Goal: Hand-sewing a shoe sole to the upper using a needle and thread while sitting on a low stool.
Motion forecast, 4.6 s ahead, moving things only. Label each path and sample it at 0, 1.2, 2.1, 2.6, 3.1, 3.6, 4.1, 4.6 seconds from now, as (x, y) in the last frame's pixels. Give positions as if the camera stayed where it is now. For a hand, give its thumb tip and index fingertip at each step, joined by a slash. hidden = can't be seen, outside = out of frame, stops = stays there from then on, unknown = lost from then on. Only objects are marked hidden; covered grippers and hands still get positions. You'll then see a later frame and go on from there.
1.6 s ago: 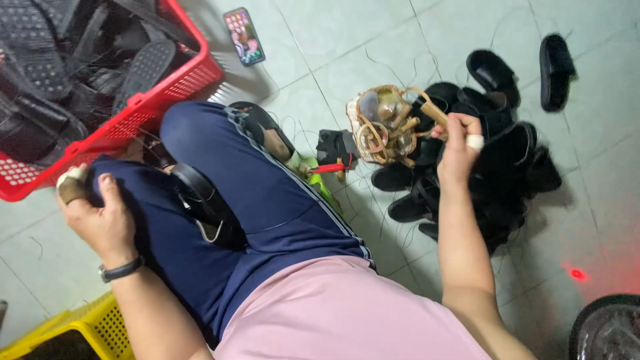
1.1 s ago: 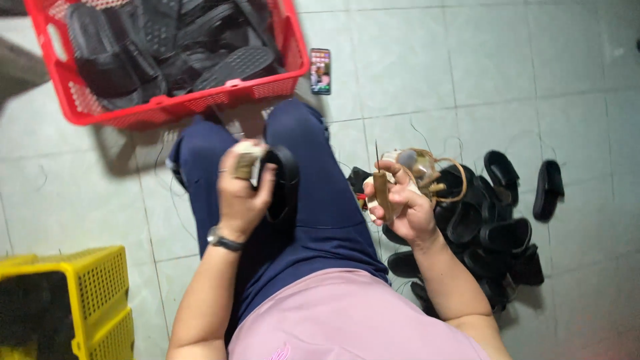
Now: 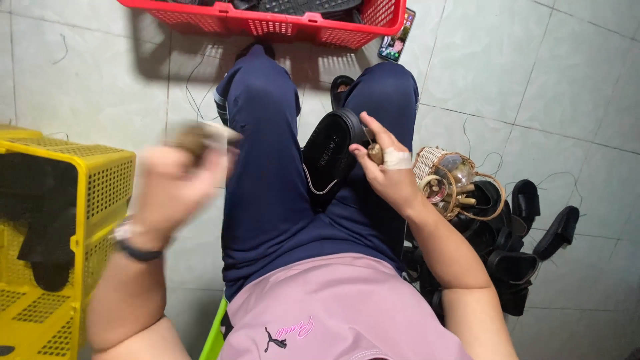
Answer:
black slide sandal: (332, 155) (333, 158) (353, 190) (341, 170) (331, 144) (329, 153) (328, 151) (329, 146)
wooden-handled awl: (375, 152) hidden (384, 136) (344, 112) (394, 131) (382, 131) (361, 127) (353, 132)
thin dark sewing thread: hidden (279, 176) (271, 183) (299, 158) (331, 131) (328, 141) (323, 132) (317, 123)
left hand: (227, 145)/(209, 178) (28, 130)/(39, 120) (366, 210)/(361, 170) (354, 173)/(338, 141) (312, 125)/(307, 103) (345, 144)/(332, 117) (341, 135)/(325, 122) (324, 143)/(311, 150)
right hand: (352, 149)/(363, 115) (597, 257)/(614, 228) (359, 150)/(356, 135) (331, 114)/(331, 99) (385, 144)/(363, 129) (380, 137)/(350, 123) (356, 131)/(333, 121) (355, 143)/(346, 128)

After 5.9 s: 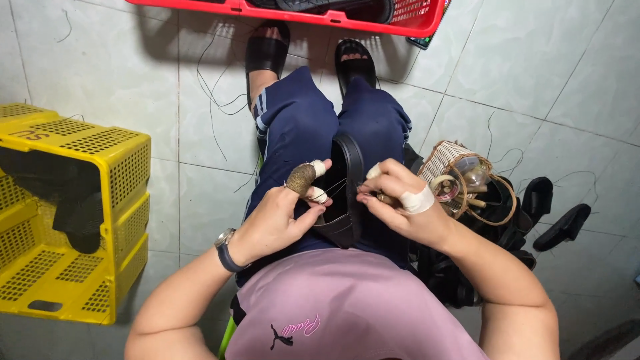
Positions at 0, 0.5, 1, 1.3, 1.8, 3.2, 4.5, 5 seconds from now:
wooden-handled awl: (385, 197) (417, 181) (420, 179) (384, 188) hidden hidden (458, 213) (458, 213)
thin dark sewing thread: (337, 186) (340, 181) (350, 176) hidden hidden hidden hidden hidden
left hand: (329, 207)/(331, 184) (329, 190)/(326, 180) (332, 190)/(308, 182) (339, 166)/(351, 154) (287, 95)/(291, 84) (345, 116)/(351, 95) (336, 110)/(340, 91) (341, 112)/(346, 92)
right hand: (358, 202)/(358, 190) (421, 182)/(425, 184) (413, 172)/(409, 140) (368, 178)/(362, 159) (355, 185)/(357, 158) (442, 210)/(442, 204) (458, 224)/(458, 220) (455, 227)/(454, 223)

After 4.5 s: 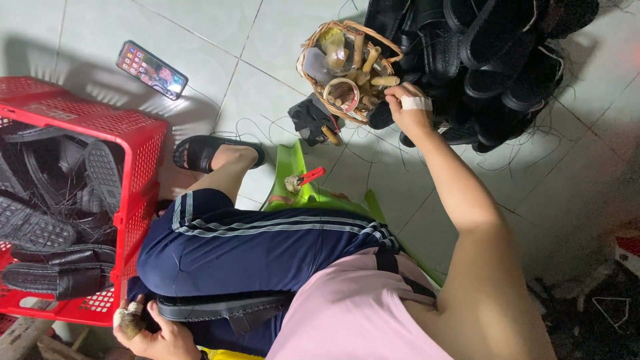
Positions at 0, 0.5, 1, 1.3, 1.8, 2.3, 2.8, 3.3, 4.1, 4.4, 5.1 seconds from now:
right hand: (391, 97)/(386, 94) (394, 100)/(389, 98) (404, 100)/(401, 98) (402, 101)/(399, 98) (404, 100)/(402, 98) (403, 100)/(400, 98) (403, 100)/(400, 97) (378, 79)/(367, 63) (372, 64)/(383, 63) (372, 68)/(384, 65) (366, 78)/(370, 74)

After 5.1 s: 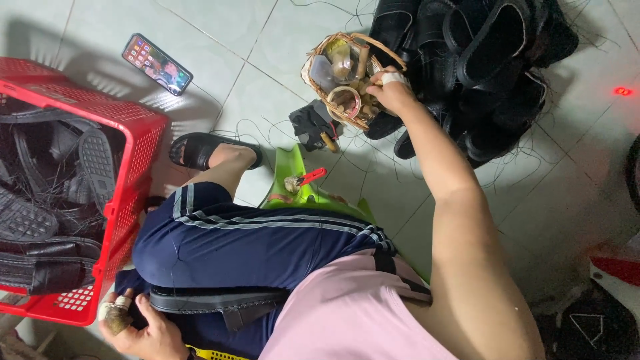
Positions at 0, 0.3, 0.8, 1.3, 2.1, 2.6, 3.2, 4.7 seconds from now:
black slide sandal: (220, 303) (220, 303) (220, 303) (220, 303) (207, 296) (196, 313) (197, 314) (207, 300)
wooden-handled awl: hidden hidden (386, 93) (332, 140) (205, 261) (178, 281) (170, 288) (174, 278)
thin dark sewing thread: hidden hidden hidden hidden hidden (202, 279) (169, 320) (178, 300)
left hand: (135, 296)/(115, 296) (136, 296)/(121, 296) (138, 296)/(120, 299) (155, 305)/(148, 302) (192, 308)/(169, 295) (154, 356)/outside (178, 324)/(157, 312) (187, 301)/(166, 292)
right hand: (368, 88)/(372, 85) (365, 88)/(373, 84) (394, 87)/(388, 81) (343, 135)/(344, 135) (207, 270)/(175, 252) (199, 277)/(165, 295) (187, 290)/(165, 299) (191, 277)/(170, 290)

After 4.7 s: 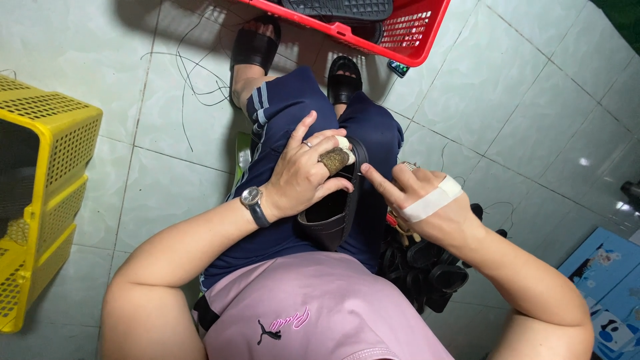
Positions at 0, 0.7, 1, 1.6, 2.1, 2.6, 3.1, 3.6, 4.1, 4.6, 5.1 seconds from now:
wooden-handled awl: (394, 180) (373, 177) (374, 177) (388, 188) (410, 192) (392, 191) (385, 182) (392, 177) (396, 170) (371, 171) (400, 181)
thin dark sewing thread: (344, 173) hidden hidden hidden (339, 177) (346, 179) (331, 170) (318, 163) (346, 171) hidden hidden
left hand: (357, 188)/(348, 158) (357, 187)/(343, 177) (348, 190)/(353, 184) (356, 191)/(343, 174) (325, 178)/(319, 159) (341, 185)/(321, 189) (379, 72)/(380, 100) (187, 117)/(147, 93) (357, 187)/(349, 155) (357, 189)/(344, 179) (351, 182)/(353, 153)
right hand: (393, 193)/(365, 169) (370, 186)/(366, 166) (365, 184)/(362, 167) (384, 200)/(378, 185) (421, 199)/(425, 192) (369, 198)/(375, 161) (372, 166)/(366, 153) (395, 183)/(380, 161) (395, 179)/(373, 164) (372, 178)/(371, 169) (411, 192)/(385, 163)

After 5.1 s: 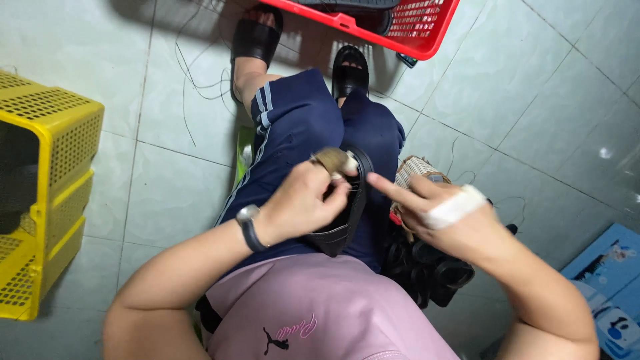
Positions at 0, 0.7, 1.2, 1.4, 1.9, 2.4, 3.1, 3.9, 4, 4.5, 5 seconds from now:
wooden-handled awl: (403, 193) (395, 187) (384, 185) (383, 187) (408, 193) (406, 198) (406, 188) (381, 188) (381, 188) (378, 183) (413, 207)
thin dark sewing thread: hidden (321, 178) hidden hidden hidden (325, 185) (350, 185) (299, 179) (258, 170) (321, 183) (310, 195)
left hand: (351, 193)/(355, 163) (264, 160)/(246, 129) (364, 192)/(345, 170) (361, 214)/(345, 209) (353, 195)/(359, 175) (299, 181)/(282, 174) (361, 203)/(352, 166) (217, 179)/(216, 186) (141, 168)/(153, 163) (286, 174)/(270, 165) (267, 222)/(254, 223)
right hand: (414, 204)/(388, 174) (390, 195)/(377, 179) (384, 194)/(371, 174) (380, 192)/(377, 181) (414, 202)/(385, 176) (385, 210)/(384, 186) (401, 195)/(378, 178) (373, 191)/(375, 180) (373, 191)/(380, 179) (375, 187)/(376, 177) (320, 228)/(313, 221)

